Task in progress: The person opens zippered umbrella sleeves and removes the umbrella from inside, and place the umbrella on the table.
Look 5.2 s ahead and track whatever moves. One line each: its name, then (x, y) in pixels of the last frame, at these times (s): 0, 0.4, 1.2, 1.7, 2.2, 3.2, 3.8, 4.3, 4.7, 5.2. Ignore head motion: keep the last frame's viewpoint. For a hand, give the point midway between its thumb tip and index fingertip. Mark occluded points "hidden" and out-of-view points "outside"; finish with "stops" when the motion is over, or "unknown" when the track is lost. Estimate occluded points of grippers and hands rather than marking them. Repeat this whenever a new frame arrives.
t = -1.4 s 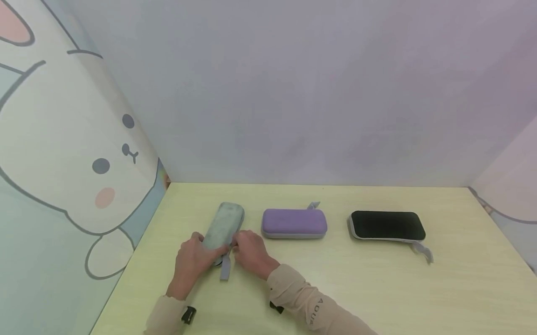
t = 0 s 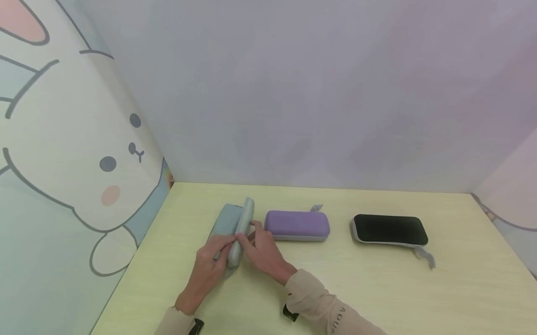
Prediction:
light blue folded umbrella: (225, 226) (225, 226) (223, 230) (223, 230) (222, 228) (216, 214) (226, 190) (238, 186) (243, 187) (244, 188)
left hand: (231, 245) (236, 251) (216, 251) (216, 248) (217, 247) (209, 231) (213, 202) (224, 192) (230, 190) (230, 190)
right hand: (243, 229) (248, 230) (257, 239) (254, 238) (258, 241) (270, 244) (278, 248) (291, 249) (296, 252) (298, 254)

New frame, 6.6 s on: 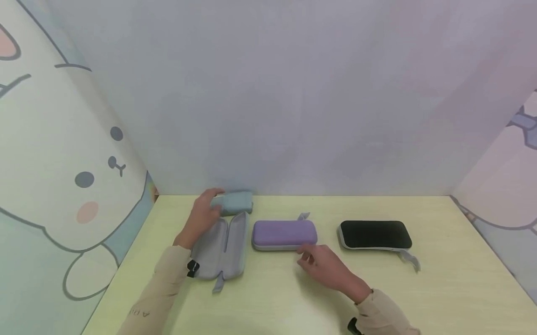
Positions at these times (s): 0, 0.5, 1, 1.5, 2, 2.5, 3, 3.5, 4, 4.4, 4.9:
left hand: (218, 200) (235, 211) (259, 223) (276, 231) (279, 236) stops
right hand: (299, 261) (312, 254) (323, 236) (321, 225) (314, 225) (312, 224) (310, 222) (312, 223) (312, 221) (310, 221) (317, 223)

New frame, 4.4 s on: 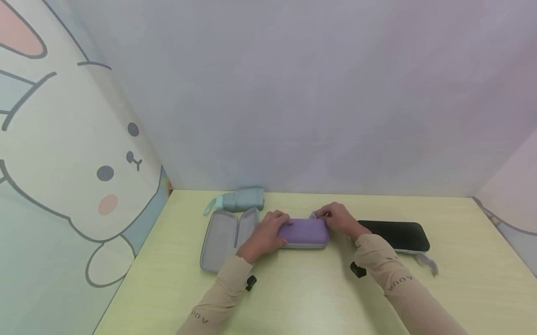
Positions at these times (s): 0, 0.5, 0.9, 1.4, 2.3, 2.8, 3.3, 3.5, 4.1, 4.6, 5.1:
right hand: (322, 220) (329, 221) (330, 224) (332, 226) (336, 230) (336, 231) (336, 233) (336, 233) (338, 235) (339, 237) (340, 239)

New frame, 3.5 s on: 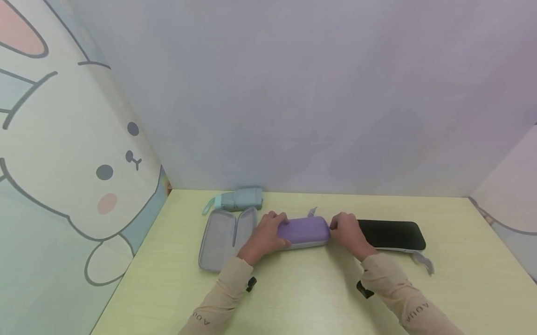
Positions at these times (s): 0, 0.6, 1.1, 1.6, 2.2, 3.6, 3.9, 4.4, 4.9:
left hand: (290, 237) (291, 239) (291, 240) (292, 240) (292, 239) (295, 243) stops
right hand: (334, 232) (335, 234) (337, 236) (337, 238) (339, 238) (340, 242) stops

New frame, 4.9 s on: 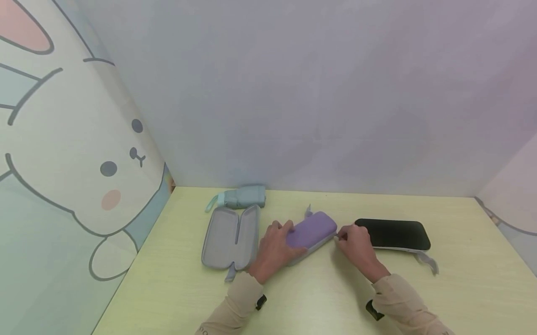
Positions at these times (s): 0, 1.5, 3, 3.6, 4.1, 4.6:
right hand: (344, 241) (340, 241) (335, 244) (333, 247) (332, 250) (332, 255)

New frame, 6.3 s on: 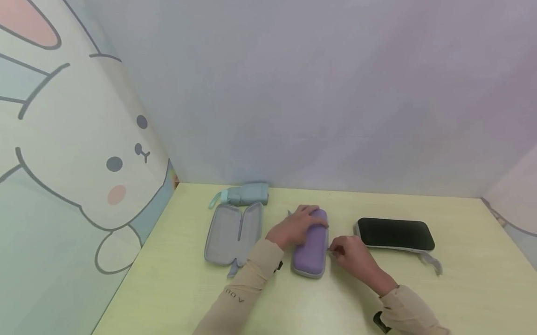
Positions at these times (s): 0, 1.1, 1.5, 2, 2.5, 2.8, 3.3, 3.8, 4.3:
left hand: (316, 234) (311, 229) (310, 230) (309, 228) (308, 227) (307, 228) (307, 229) stops
right hand: (336, 255) (341, 258) (343, 259) (345, 259) (350, 262) (353, 262) (355, 264) stops

